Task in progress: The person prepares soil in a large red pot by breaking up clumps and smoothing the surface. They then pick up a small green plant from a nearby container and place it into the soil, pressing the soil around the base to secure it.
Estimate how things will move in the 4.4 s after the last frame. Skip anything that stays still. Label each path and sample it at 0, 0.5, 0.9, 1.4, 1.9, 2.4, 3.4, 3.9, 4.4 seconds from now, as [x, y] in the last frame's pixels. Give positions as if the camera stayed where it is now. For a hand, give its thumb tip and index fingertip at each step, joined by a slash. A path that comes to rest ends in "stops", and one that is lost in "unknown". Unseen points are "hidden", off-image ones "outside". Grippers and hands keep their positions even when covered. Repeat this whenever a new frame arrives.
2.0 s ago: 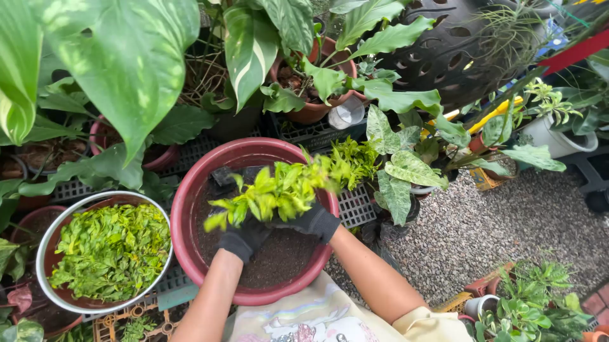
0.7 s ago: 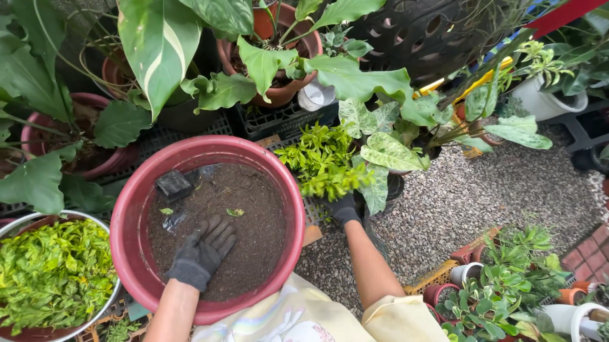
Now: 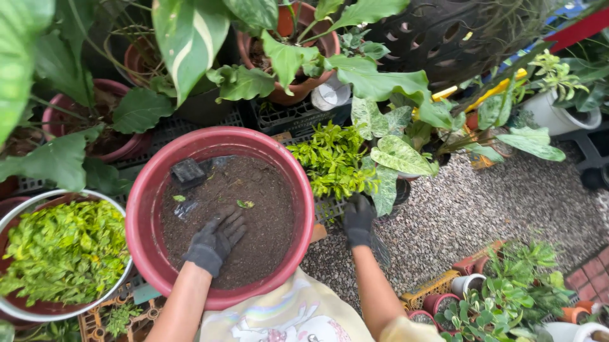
small black plastic planting bag: [185, 208] [185, 208] hidden hidden hidden [218, 192] [264, 207] [242, 195] [176, 198]
left hand: [220, 215]/[233, 208] [222, 226]/[220, 220] [194, 208]/[193, 200] [211, 226]/[193, 181] [190, 208]/[180, 205] [202, 193]/[204, 189] [267, 205]/[258, 200] [221, 195]/[216, 193] [157, 213]/[157, 198]
right hand: [350, 204]/[352, 199] [238, 218]/[239, 204] [215, 206]/[200, 195] [214, 185]/[209, 180] [225, 184]/[216, 155] [241, 199]/[221, 184] [261, 192]/[259, 188] [250, 198]/[262, 200] [234, 189]/[239, 180]

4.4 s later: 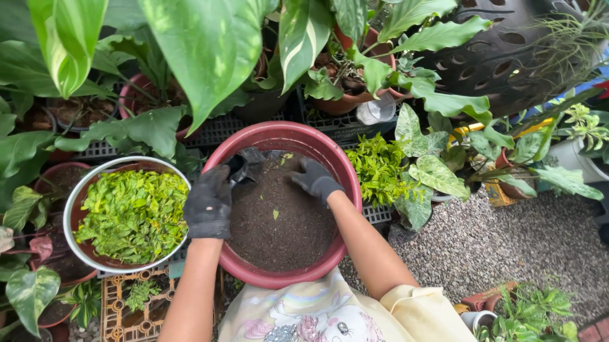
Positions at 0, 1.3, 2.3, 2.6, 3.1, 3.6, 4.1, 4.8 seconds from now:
small black plastic planting bag: [238, 173] [253, 187] [257, 188] [253, 188] [235, 195] [240, 191] [247, 187] [249, 188]
left hand: [226, 181]/[227, 168] [239, 200]/[244, 186] [241, 199]/[248, 186] [236, 202]/[243, 186] [220, 207]/[225, 194] [225, 205]/[230, 190] [233, 200]/[238, 185] [233, 200]/[239, 185]
right hand: [285, 174]/[288, 168] [298, 182]/[296, 176] [290, 164]/[287, 155] [260, 191]/[255, 181] [252, 176]/[249, 164] [285, 192]/[277, 184] [281, 187]/[287, 188] [297, 194]/[296, 189]

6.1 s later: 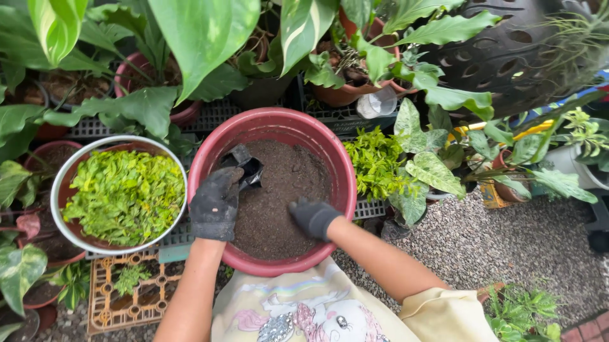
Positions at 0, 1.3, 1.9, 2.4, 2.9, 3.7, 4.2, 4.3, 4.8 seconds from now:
small black plastic planting bag: [250, 173] [254, 176] [256, 176] [266, 173] [268, 169] [265, 171] [268, 168] [265, 170] [259, 171]
left hand: [234, 184]/[240, 170] [236, 195]/[241, 172] [240, 189]/[245, 174] [251, 185]/[259, 172] [253, 180]/[258, 168] [247, 188]/[253, 170] [248, 186]/[258, 169] [248, 187]/[255, 169] [240, 186]/[249, 172]
right hand: [305, 222]/[295, 209] [279, 185]/[278, 187] [281, 184]/[278, 181] [276, 182]/[268, 178] [279, 174]/[276, 169] [338, 95]/[327, 90] [295, 156]/[294, 147] [287, 169]/[292, 151] [269, 189]/[274, 188]

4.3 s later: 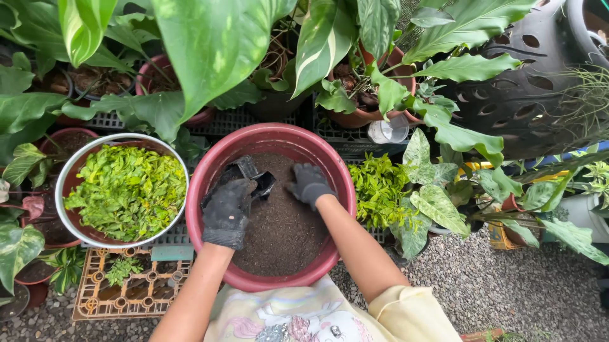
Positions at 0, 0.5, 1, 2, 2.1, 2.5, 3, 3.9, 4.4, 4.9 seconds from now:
small black plastic planting bag: [263, 184] [257, 185] [252, 187] [246, 186] [248, 187] [252, 190] [251, 189] [256, 187] [284, 181] [289, 181]
left hand: [244, 200]/[253, 183] [237, 198]/[246, 185] [230, 201]/[239, 184] [229, 199]/[237, 185] [229, 200]/[238, 186] [232, 204]/[240, 188] [232, 205]/[239, 188] [243, 197]/[250, 187] [276, 181]/[277, 169] [282, 190]/[288, 174]
right hand: [285, 184]/[292, 166] [265, 202]/[271, 201] [265, 261]/[244, 226] [273, 204]/[273, 189] [265, 202]/[264, 192] [268, 191]/[278, 192] [270, 185]/[279, 185] [282, 215]/[280, 205] [286, 184]/[287, 172] [281, 212]/[278, 204]

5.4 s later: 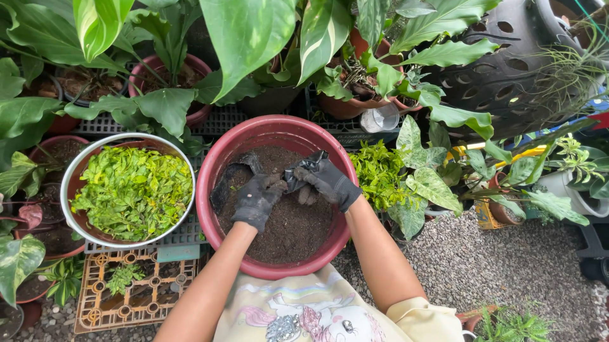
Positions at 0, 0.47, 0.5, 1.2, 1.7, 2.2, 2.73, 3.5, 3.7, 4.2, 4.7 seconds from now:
small black plastic planting bag: [302, 171] [307, 170] [307, 170] [302, 165] [292, 165] [288, 168] [288, 169] [292, 181] [292, 178] [291, 179] [296, 177]
left hand: [283, 188]/[277, 182] [284, 185]/[276, 177] [285, 185]/[277, 176] [275, 182]/[268, 164] [267, 183]/[265, 175] [259, 183]/[256, 174] [259, 183]/[255, 172] [266, 185]/[263, 172] [262, 184]/[261, 177] [268, 181]/[266, 177] [272, 182]/[270, 170]
right hand: [299, 173]/[295, 180] [303, 172]/[300, 173] [306, 171]/[302, 171] [300, 172]/[297, 177] [301, 178]/[300, 172] [311, 168]/[305, 163] [302, 178]/[292, 169] [310, 200]/[299, 178] [303, 201]/[297, 173] [288, 200]/[285, 174] [292, 190]/[288, 183]

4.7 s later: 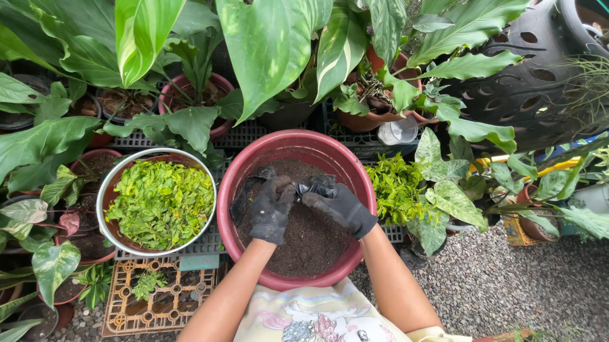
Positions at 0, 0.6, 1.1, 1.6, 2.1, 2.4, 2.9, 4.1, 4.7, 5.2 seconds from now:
small black plastic planting bag: [312, 188] [313, 191] [313, 186] [312, 188] [314, 188] [308, 186] [296, 188] [298, 193] [287, 187] [302, 194]
left hand: [289, 193]/[287, 181] [289, 193]/[285, 179] [294, 198]/[283, 176] [283, 187]/[282, 178] [296, 197]/[297, 190] [289, 197]/[289, 189] [273, 195]/[274, 187] [293, 190]/[291, 183] [277, 191]/[277, 169] [297, 199]/[298, 179]
right hand: [307, 201]/[304, 194] [309, 203]/[307, 197] [313, 194]/[308, 187] [307, 194]/[305, 184] [308, 198]/[308, 187] [314, 189]/[310, 183] [309, 200]/[304, 183] [313, 210]/[304, 198] [291, 237]/[280, 216] [313, 200]/[304, 187]

